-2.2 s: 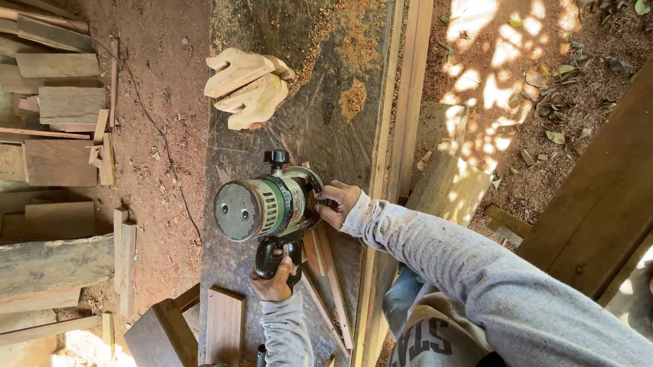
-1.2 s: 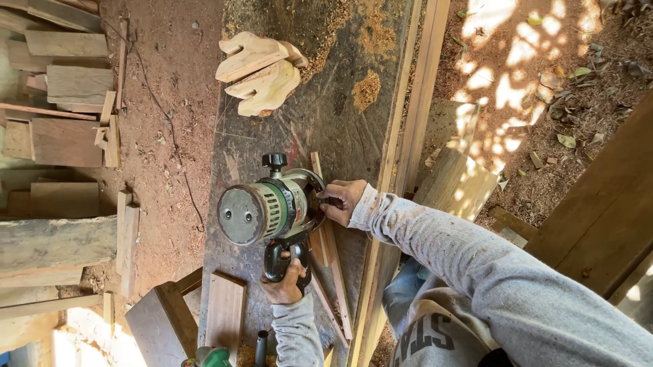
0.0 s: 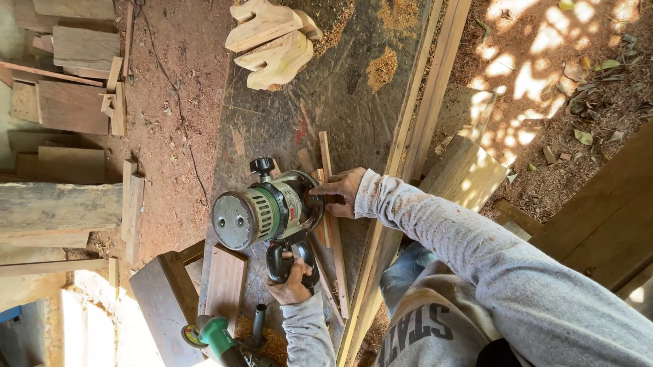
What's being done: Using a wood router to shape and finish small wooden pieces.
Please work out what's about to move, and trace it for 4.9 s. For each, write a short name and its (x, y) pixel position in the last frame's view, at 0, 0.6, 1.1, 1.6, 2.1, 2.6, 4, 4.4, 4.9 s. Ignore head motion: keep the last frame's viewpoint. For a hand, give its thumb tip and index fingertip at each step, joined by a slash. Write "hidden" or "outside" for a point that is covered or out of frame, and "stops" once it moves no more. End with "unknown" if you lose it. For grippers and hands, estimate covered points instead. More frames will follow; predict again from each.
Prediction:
green and silver wood router: (263, 214) (265, 232) (265, 239) (263, 244) (258, 231) (241, 262) (247, 255) (245, 258) (263, 241)
notched tan wooden piece: (322, 216) (322, 216) (322, 216) (322, 216) (322, 216) (293, 209) (308, 209) (308, 238) (311, 244)
left hand: (297, 264)/(289, 255) (303, 279)/(295, 272) (306, 283)/(295, 277) (308, 283)/(297, 278) (289, 284)/(276, 278) (260, 306)/(254, 303) (260, 301)/(258, 300) (271, 302)/(263, 298) (300, 281)/(290, 279)
right hand: (335, 206)/(313, 190) (335, 212)/(312, 204) (336, 217)/(310, 209) (332, 221)/(305, 208) (333, 207)/(313, 190) (326, 192)/(308, 161) (331, 219)/(300, 194) (326, 238)/(307, 198) (321, 234)/(307, 194)

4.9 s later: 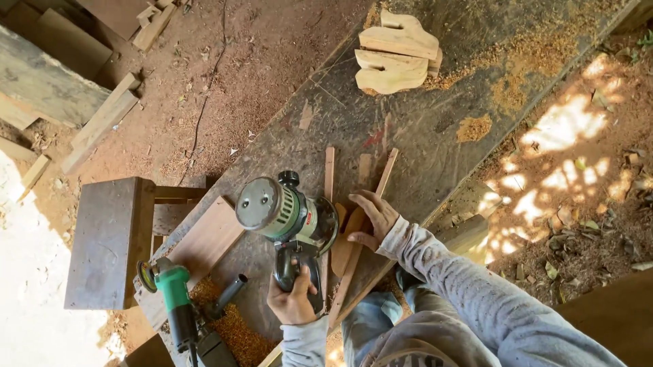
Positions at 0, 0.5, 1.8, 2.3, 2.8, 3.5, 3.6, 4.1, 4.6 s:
green and silver wood router: (286, 216) (302, 209) (290, 204) (289, 205) (290, 217) (287, 237) (286, 240) (285, 254) (285, 262)
notched tan wooden piece: (345, 242) (347, 248) (344, 204) stops
left hand: (305, 271)/(294, 264) (315, 268)/(307, 261) (298, 267)/(293, 258) (297, 269)/(294, 259) (300, 279)/(298, 270) (305, 300)/(303, 289) (304, 304)/(302, 291) (305, 317)/(295, 297) (308, 327)/(304, 311)
right hand: (348, 237)/(353, 194) (350, 227)/(342, 205) (347, 220)/(343, 208) (347, 222)/(342, 209) (349, 230)/(343, 218) (348, 237)/(343, 230) (346, 233)/(341, 229) (333, 231)/(328, 212) (336, 237)/(325, 217)

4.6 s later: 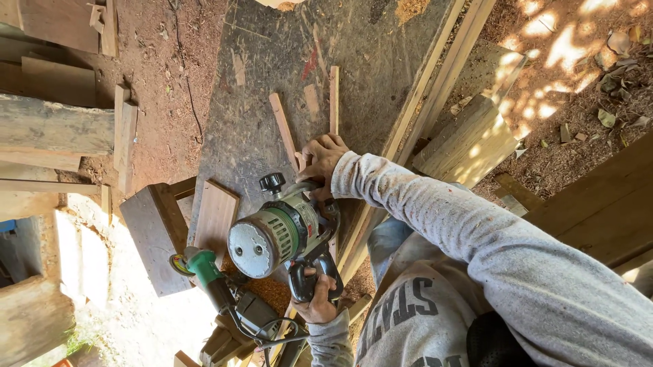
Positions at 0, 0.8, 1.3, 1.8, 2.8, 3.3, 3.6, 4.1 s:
green and silver wood router: (280, 233) (283, 240) (282, 242) (284, 240) (240, 167) (249, 170) (251, 172) (257, 166)
notched tan wooden piece: (302, 162) (302, 162) (302, 162) (302, 162) (320, 192) (361, 171) (349, 184) (360, 153)
left hand: (322, 282)/(311, 271) (325, 286)/(315, 277) (326, 288)/(312, 277) (322, 290)/(310, 279) (234, 199)/(226, 206) (244, 189)/(235, 189) (245, 189)/(236, 188) (250, 184)/(243, 183)
right hand: (318, 193)/(300, 179) (321, 200)/(301, 183) (324, 200)/(302, 185) (324, 202)/(302, 183) (335, 175)/(334, 153) (362, 130)/(349, 126) (347, 138)/(324, 136) (367, 115)/(349, 133)

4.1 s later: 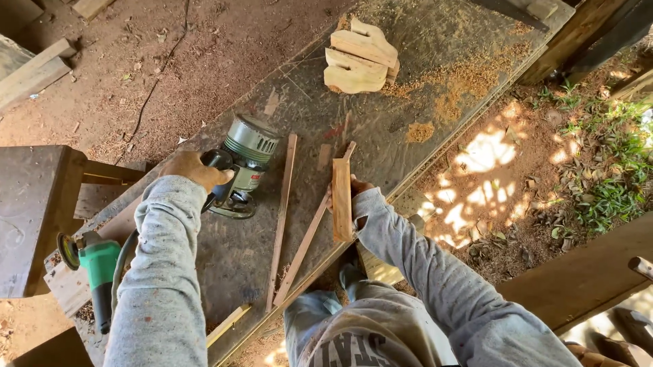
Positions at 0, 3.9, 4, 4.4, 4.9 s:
green and silver wood router: (243, 165) hidden (215, 163) (225, 183) (227, 199)
notched tan wooden piece: (342, 200) outside hidden hidden hidden
notched light wooden piece: (364, 44) (364, 44) (364, 44) (364, 44) (375, 85)
right hand: (352, 178)/(333, 183) outside (501, 360)/(521, 356) (439, 205)/(448, 175) (378, 105)/(389, 71)

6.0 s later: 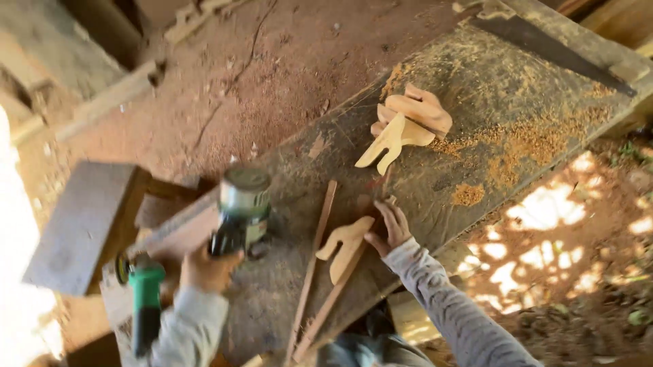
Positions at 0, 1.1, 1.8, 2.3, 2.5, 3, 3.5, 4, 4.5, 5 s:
green and silver wood router: (243, 212) (331, 203) (335, 195) (338, 193) (340, 192) (343, 192) (338, 195) (329, 202) (325, 204) (317, 205)
left hand: (241, 254)/(233, 244) (328, 261)/(323, 254) (331, 258)/(330, 251) (332, 253)/(331, 245) (333, 252)/(332, 244) (334, 253)/(333, 245) (333, 255)/(331, 248) (325, 262)/(324, 254) (320, 263)/(320, 255) (315, 267)/(313, 257)
right hand: (363, 236)/(375, 200) (374, 230)/(374, 215) (374, 225)/(371, 214) (376, 221)/(375, 211) (379, 220)/(377, 212) (381, 222)/(381, 213) (376, 221)/(375, 212) (372, 227)/(369, 217) (365, 234)/(371, 204) (356, 234)/(370, 199)

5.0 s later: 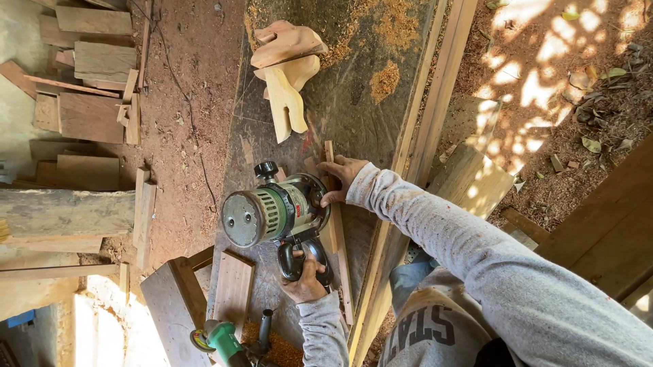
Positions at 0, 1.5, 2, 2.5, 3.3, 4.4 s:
green and silver wood router: (271, 213) (268, 244) (266, 247) (266, 247) (244, 262) (260, 269)
notched light wooden piece: (333, 230) (333, 230) (333, 230) (333, 230) (326, 213) (320, 240)
left hand: (309, 260)/(300, 255) (314, 287)/(304, 280) (313, 286)/(303, 282) (312, 286)/(300, 283) (257, 308)/(248, 301) (283, 311)/(276, 306)
right hand: (324, 208)/(320, 166) (313, 225)/(304, 211) (311, 227)/(300, 210) (312, 227)/(299, 204) (347, 191)/(324, 181) (335, 229)/(324, 214)

